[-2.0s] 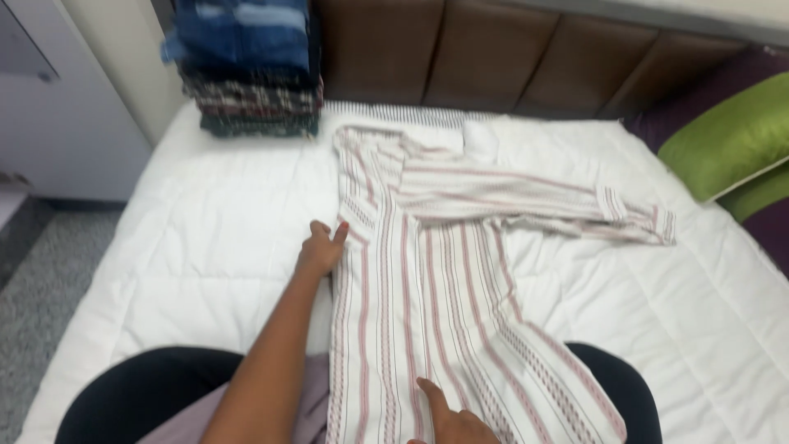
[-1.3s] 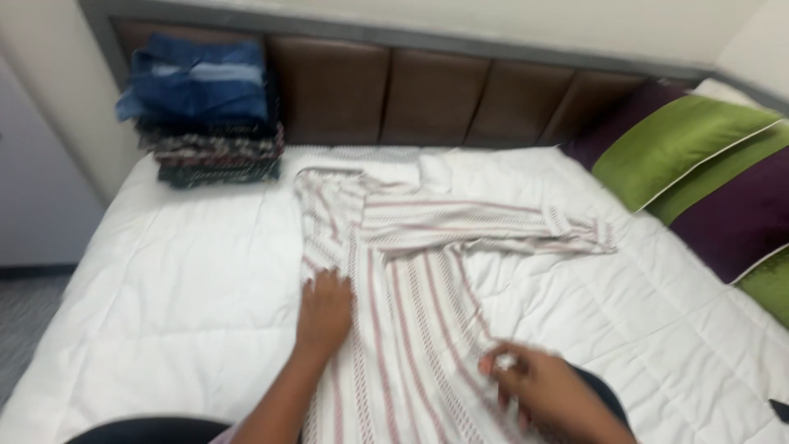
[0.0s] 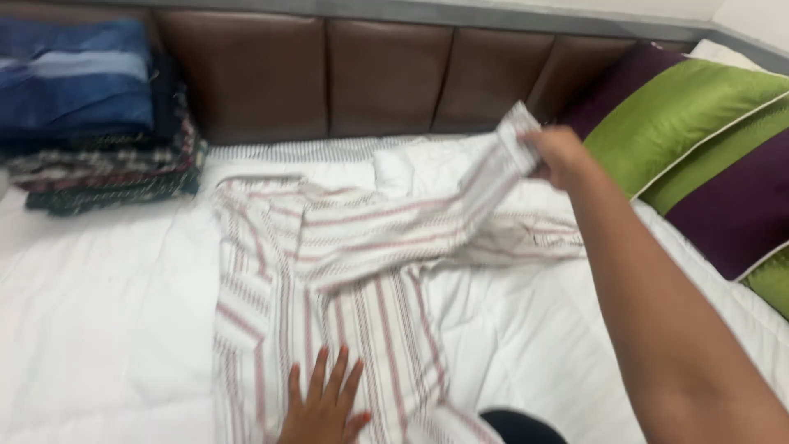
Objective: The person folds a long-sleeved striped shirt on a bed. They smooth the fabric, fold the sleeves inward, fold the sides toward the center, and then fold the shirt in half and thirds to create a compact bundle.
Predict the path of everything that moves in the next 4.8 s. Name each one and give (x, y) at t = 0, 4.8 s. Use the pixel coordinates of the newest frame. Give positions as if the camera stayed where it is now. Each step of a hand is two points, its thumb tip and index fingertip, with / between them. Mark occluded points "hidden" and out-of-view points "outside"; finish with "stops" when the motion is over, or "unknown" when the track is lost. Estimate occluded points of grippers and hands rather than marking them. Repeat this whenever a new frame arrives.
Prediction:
white and pink striped long-sleeved shirt: (333, 339) (321, 304)
right hand: (520, 135)/(520, 138) (242, 212)/(256, 189)

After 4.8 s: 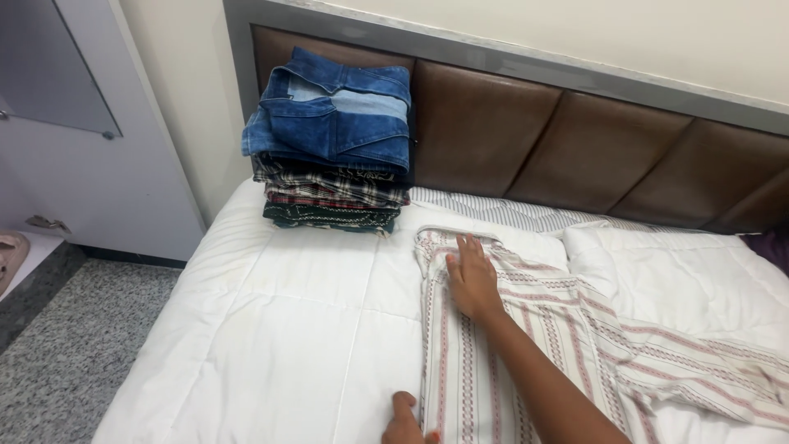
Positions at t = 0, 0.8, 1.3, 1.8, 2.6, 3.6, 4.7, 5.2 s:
white and pink striped long-sleeved shirt: (524, 395) outside outside outside (459, 401) (496, 407) (429, 356) (474, 399)
right hand: (446, 263)/(457, 241) outside/(524, 407) outside outside (747, 363)/(740, 360) (500, 338)/(464, 294) unknown

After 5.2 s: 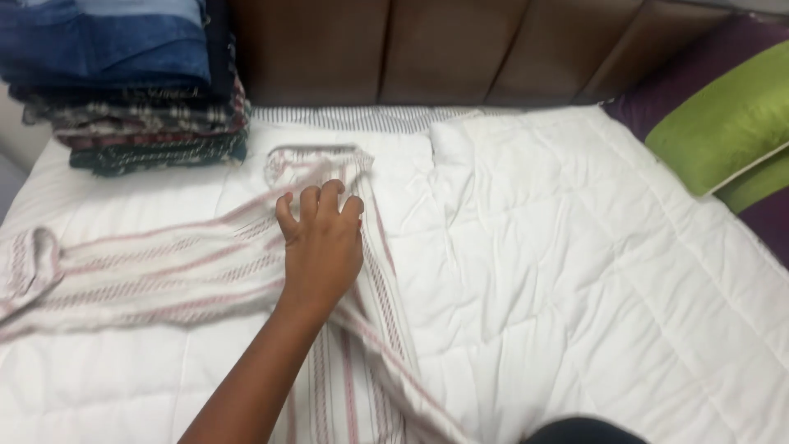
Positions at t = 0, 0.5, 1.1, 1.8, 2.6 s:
white and pink striped long-sleeved shirt: (351, 339) (381, 375) (386, 435) (387, 442) outside
left hand: (352, 226)/(353, 210) (364, 419)/(307, 390) outside/(350, 427) (324, 442)/(336, 422) outside

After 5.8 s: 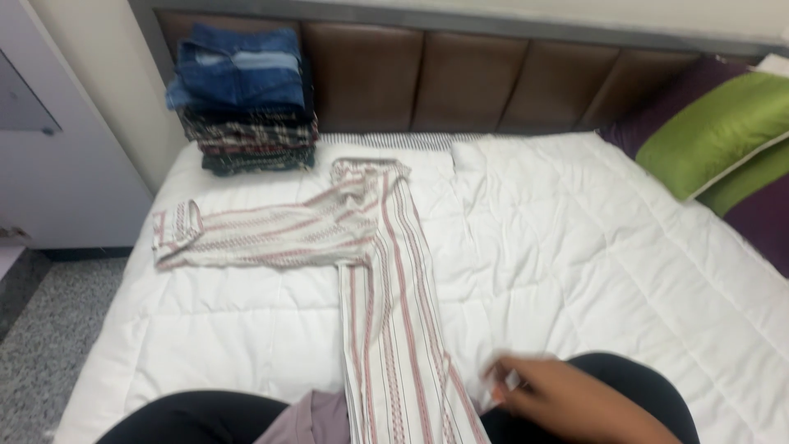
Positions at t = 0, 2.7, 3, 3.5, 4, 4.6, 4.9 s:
white and pink striped long-sleeved shirt: (394, 321) (400, 313) (400, 329) (407, 333) (390, 311) (385, 273) (395, 273)
right hand: (498, 403)/(494, 385) (361, 323)/(369, 327) (383, 393)/(382, 364) (480, 345)/(449, 351) (462, 394)/(440, 368) (384, 182)/(405, 177) (397, 185)/(395, 177)

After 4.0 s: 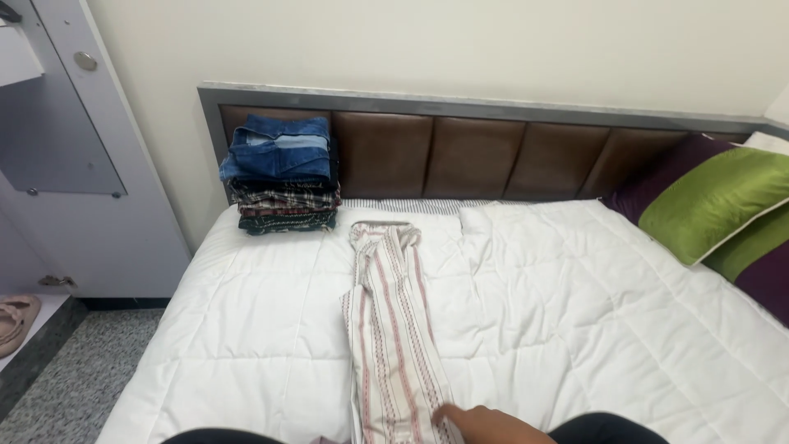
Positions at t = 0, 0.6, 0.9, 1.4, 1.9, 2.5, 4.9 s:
white and pink striped long-sleeved shirt: (392, 352) (390, 317) (400, 318) (398, 318) (396, 347) (411, 377) hidden
right hand: (461, 440)/(440, 413) (392, 232)/(412, 228) (404, 235)/(402, 227) (414, 241)/(416, 237) (416, 342)/(452, 336) (436, 418)/(473, 381) unknown

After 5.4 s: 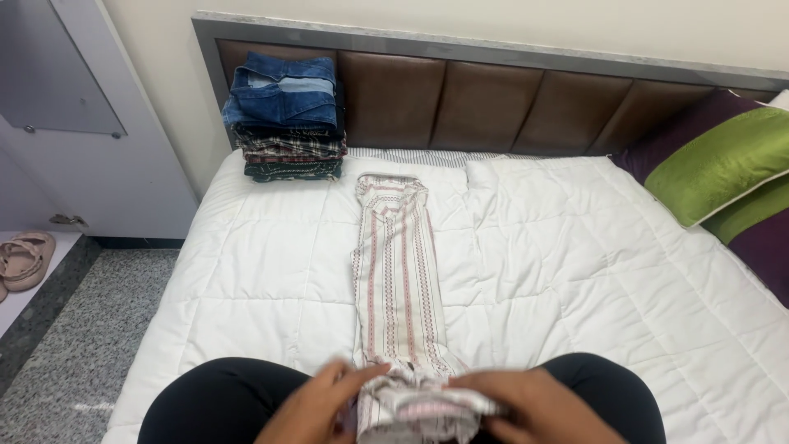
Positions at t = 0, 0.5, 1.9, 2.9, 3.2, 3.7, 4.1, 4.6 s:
white and pink striped long-sleeved shirt: (401, 314) (397, 286) (392, 281) (395, 282) (393, 285) (393, 273) (391, 282) (391, 282)
left hand: (352, 421)/(383, 377) (378, 273)/(357, 263) (392, 255)/(387, 249) (368, 339)/(352, 335) (369, 361)/(354, 365) (367, 344)/(351, 321) (403, 332)/(402, 301) (388, 301)/(386, 276)
right hand: (493, 422)/(454, 387) (426, 248)/(425, 232) (413, 268)/(411, 261) (432, 333)/(443, 332) (433, 353)/(445, 347) (432, 337)/(450, 328) (408, 327)/(410, 302) (392, 298)/(399, 275)

